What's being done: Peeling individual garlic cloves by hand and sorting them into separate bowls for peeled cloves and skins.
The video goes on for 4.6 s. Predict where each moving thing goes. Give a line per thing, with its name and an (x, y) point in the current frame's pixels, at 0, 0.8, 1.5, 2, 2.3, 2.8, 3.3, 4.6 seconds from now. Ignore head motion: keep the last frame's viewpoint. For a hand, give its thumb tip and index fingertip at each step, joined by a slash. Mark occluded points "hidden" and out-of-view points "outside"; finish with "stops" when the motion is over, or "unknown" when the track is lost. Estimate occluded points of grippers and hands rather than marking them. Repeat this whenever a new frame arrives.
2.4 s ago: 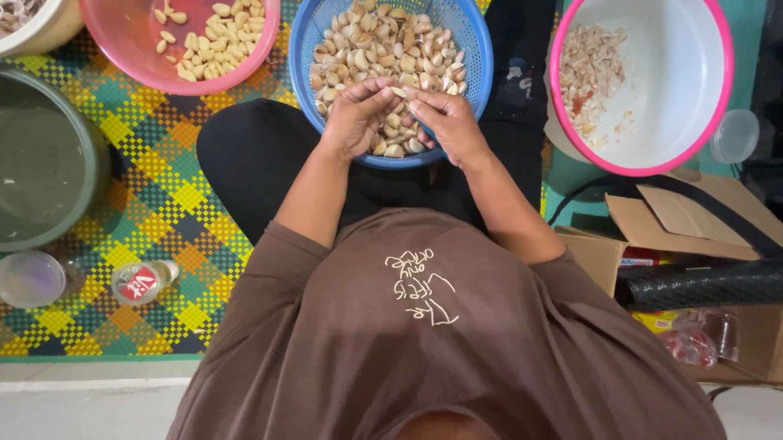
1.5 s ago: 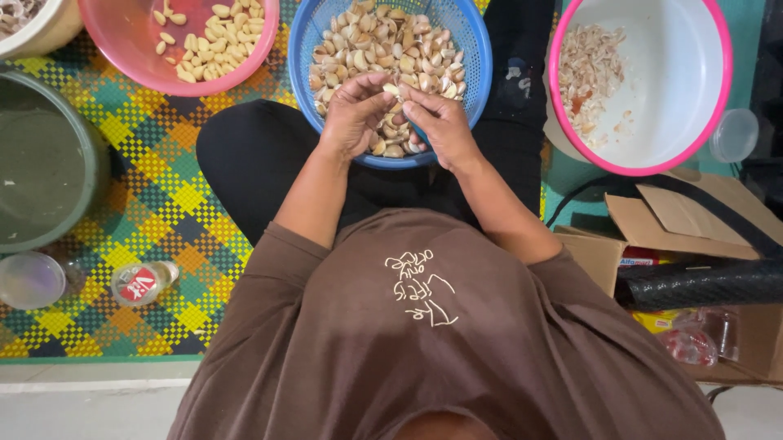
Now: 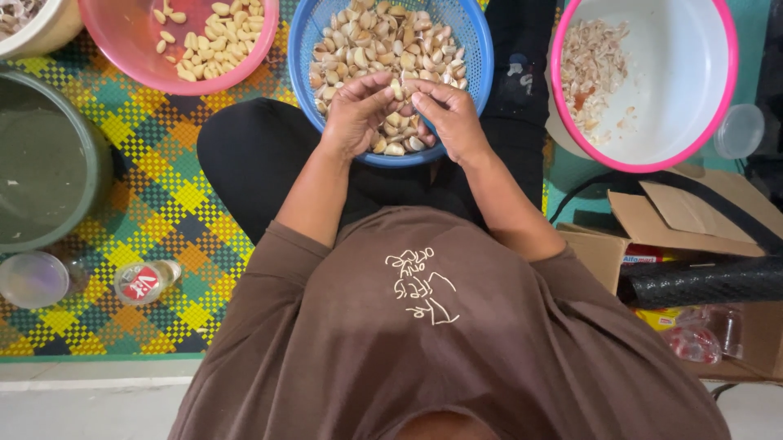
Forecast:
garlic clove: (396, 89) (398, 95) (394, 92) (394, 95) (394, 94) (387, 87) (391, 83) (399, 17)
small knife with blue handle: (427, 122) (431, 108) (539, 82) (646, 88) (651, 88) (654, 90) hidden (433, 40)
left hand: (385, 94)/(386, 77) (391, 100)/(392, 74) (386, 97)/(391, 76) (387, 100)/(385, 86) (387, 101)/(382, 92) (382, 90)/(380, 72) (383, 91)/(385, 73) (395, 28)/(395, 10)
right hand: (417, 99)/(406, 82) (411, 107)/(403, 87) (543, 43)/(541, 24) (636, 71)/(629, 102) (640, 83)/(641, 79) (647, 79)/(648, 84) (600, 48)/(610, 22) (412, 33)/(408, 14)

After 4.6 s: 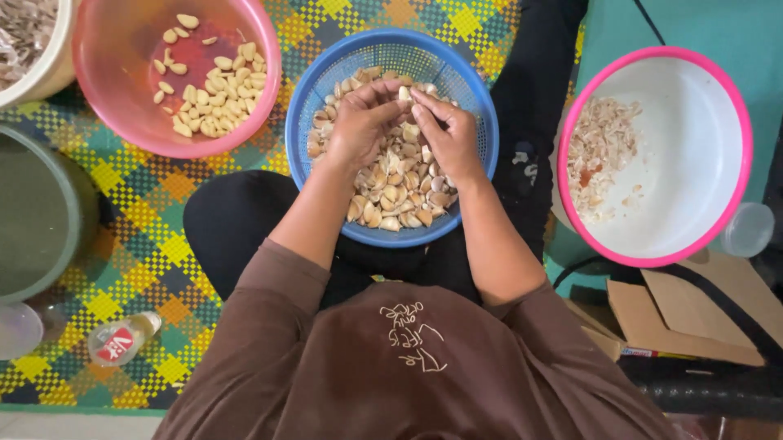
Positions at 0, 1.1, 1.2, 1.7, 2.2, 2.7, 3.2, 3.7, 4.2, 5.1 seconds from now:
left hand: (398, 103)/(399, 84) (402, 106)/(403, 93) (401, 106)/(403, 92) (402, 112)/(407, 97) (406, 116)/(406, 102) (400, 112)/(405, 98) (405, 115)/(408, 103) (401, 108)/(398, 95) stops

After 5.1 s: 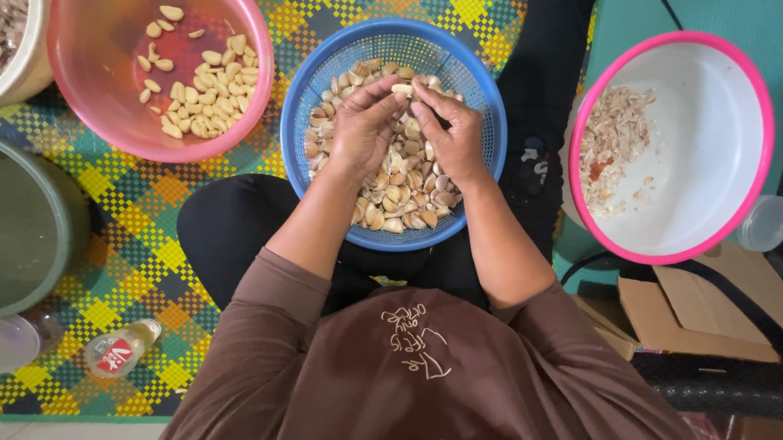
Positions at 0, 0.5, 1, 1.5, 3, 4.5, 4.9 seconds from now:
right hand: (413, 112)/(415, 84) (418, 114)/(412, 91) (418, 116)/(412, 94) (418, 118)/(416, 96) (412, 119)/(410, 101) stops

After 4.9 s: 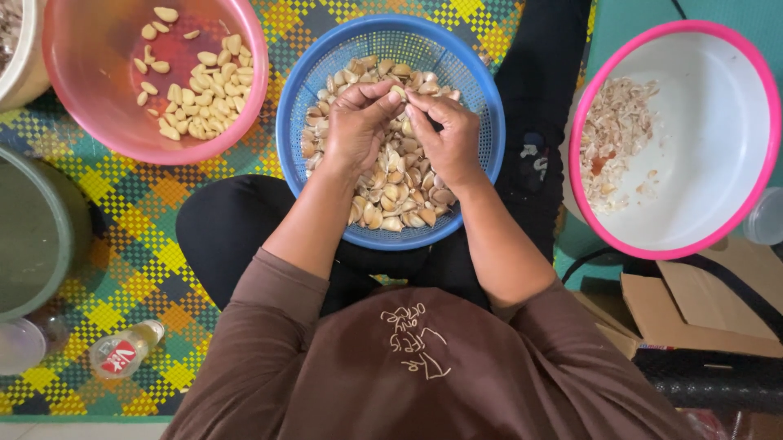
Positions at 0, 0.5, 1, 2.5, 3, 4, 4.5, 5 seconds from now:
garlic clove: (399, 93) (400, 93) (402, 94) (406, 94) (412, 106) (417, 101) (413, 94) (405, 92)
small knife with blue handle: (433, 122) (434, 121) (441, 119) (437, 119) (450, 98) (448, 101) (446, 101) (453, 114)
left hand: (390, 98)/(389, 89) (392, 97)/(389, 88) (390, 97)/(389, 88) (393, 97)/(396, 84) (406, 103)/(409, 90) (403, 104)/(408, 95) (406, 106)/(407, 87) (397, 97)/(402, 82)
right hand: (408, 110)/(408, 93) (411, 110)/(411, 94) (415, 115)/(410, 94) (435, 96)/(427, 85) (430, 99)/(434, 83) (431, 104)/(429, 89) (427, 102)/(430, 98) (431, 105)/(425, 79)

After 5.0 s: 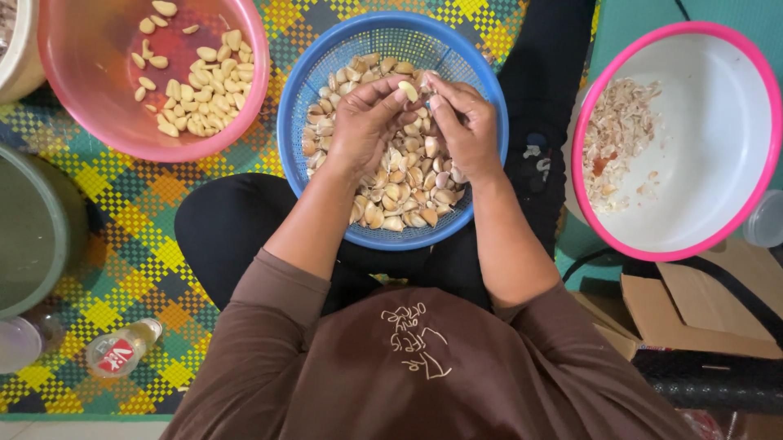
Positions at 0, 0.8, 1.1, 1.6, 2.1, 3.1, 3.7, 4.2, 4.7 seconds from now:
garlic clove: (407, 90) (409, 94) (409, 93) (413, 96) (411, 99) (414, 113) (415, 115) (411, 102) (410, 95)
small knife with blue handle: (455, 114) (444, 116) (444, 116) (455, 111) (447, 117) (449, 115) (449, 118) (453, 132) (452, 123)
left hand: (399, 95)/(404, 81) (405, 101)/(407, 89) (405, 100)/(408, 90) (403, 99)/(411, 84) (402, 101)/(411, 84) (409, 113)/(418, 101) (410, 115)/(419, 103) (402, 104)/(412, 90) (402, 105)/(412, 82)
right hand: (433, 104)/(428, 78) (416, 116)/(414, 92) (418, 112)/(416, 93) (431, 108)/(427, 81) (419, 124)/(419, 86) (427, 123)/(422, 107) (425, 129)/(425, 114) (438, 109)/(438, 100) (459, 95)/(441, 90)

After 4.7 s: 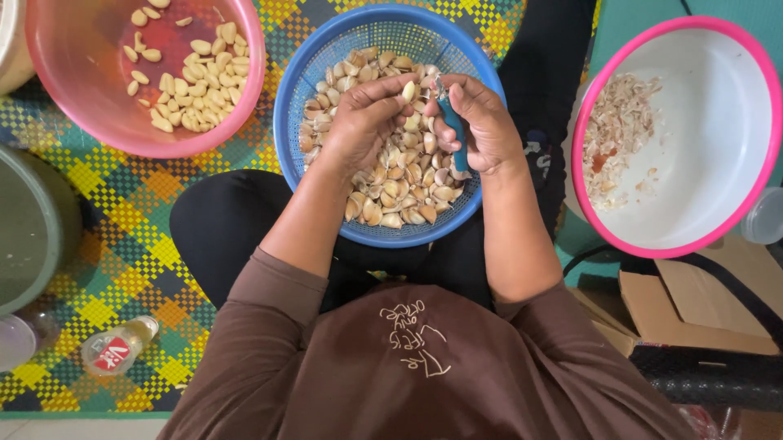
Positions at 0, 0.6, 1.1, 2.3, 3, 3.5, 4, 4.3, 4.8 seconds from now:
left hand: (401, 101)/(411, 77) (407, 106)/(409, 85) (407, 110)/(411, 92) (392, 91)/(389, 76) (404, 100)/(400, 89) (406, 103)/(401, 91) (401, 99)/(399, 87) (405, 101)/(404, 91) (404, 99)/(405, 89)
right hand: (459, 91)/(441, 86) (424, 117)/(422, 76) (424, 116)/(420, 84) (418, 115)/(413, 85) (418, 112)/(415, 87) (419, 111)/(415, 90) (418, 115)/(415, 85) (417, 113)/(414, 88) (424, 105)/(417, 91)

